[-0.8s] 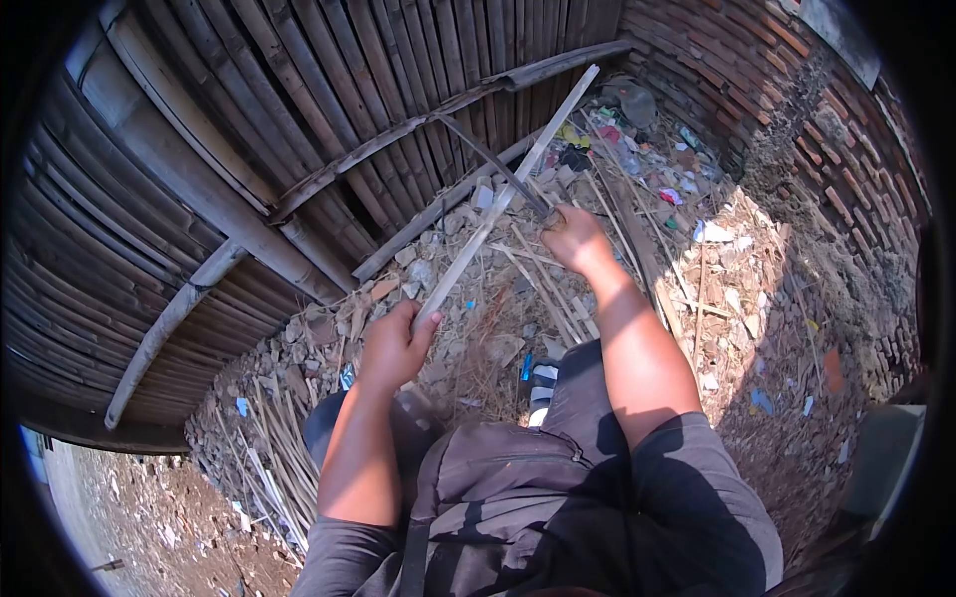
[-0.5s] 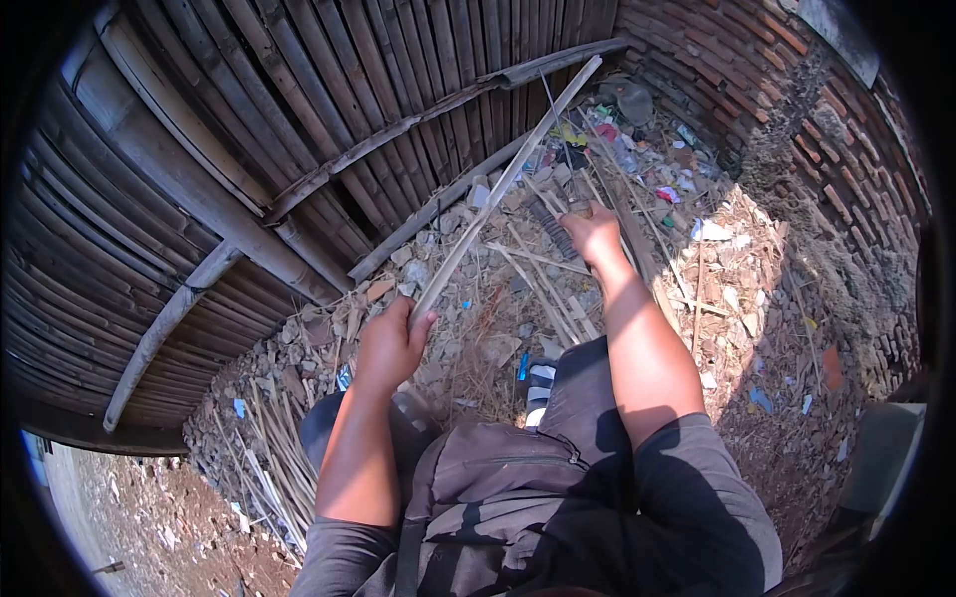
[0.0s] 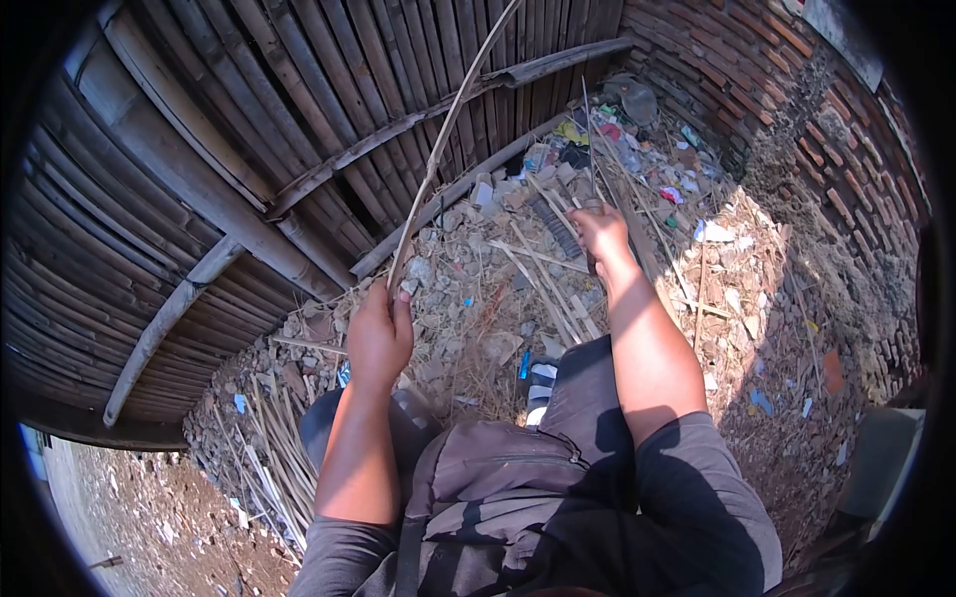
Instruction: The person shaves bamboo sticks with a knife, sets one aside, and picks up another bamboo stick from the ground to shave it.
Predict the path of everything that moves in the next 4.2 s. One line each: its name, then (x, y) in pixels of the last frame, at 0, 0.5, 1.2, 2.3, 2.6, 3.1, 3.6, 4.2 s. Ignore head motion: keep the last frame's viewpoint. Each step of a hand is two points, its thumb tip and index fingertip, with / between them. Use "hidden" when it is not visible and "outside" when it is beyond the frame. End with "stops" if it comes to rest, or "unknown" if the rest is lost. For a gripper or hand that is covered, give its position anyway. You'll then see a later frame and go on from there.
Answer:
long thin bamboo strip: (418, 201) (399, 205) (404, 212) (432, 237) (429, 249) (436, 265) (439, 275) (442, 289)
long-bladed knife: (592, 157) (570, 150) (564, 150) (459, 216) (457, 220) (447, 237) (445, 244) (437, 254)
left hand: (404, 296)/(392, 289) (388, 289)/(386, 280) (393, 289)/(384, 291) (409, 297)/(392, 313) (410, 299)/(392, 315) (416, 305)/(398, 320) (420, 311)/(402, 324) (426, 315)/(407, 328)
right hand: (569, 209)/(579, 210) (559, 212)/(565, 209) (555, 210)/(563, 212) (512, 263)/(521, 234) (514, 268)/(521, 237) (510, 275)/(512, 243) (506, 278)/(507, 247) (504, 282)/(500, 258)

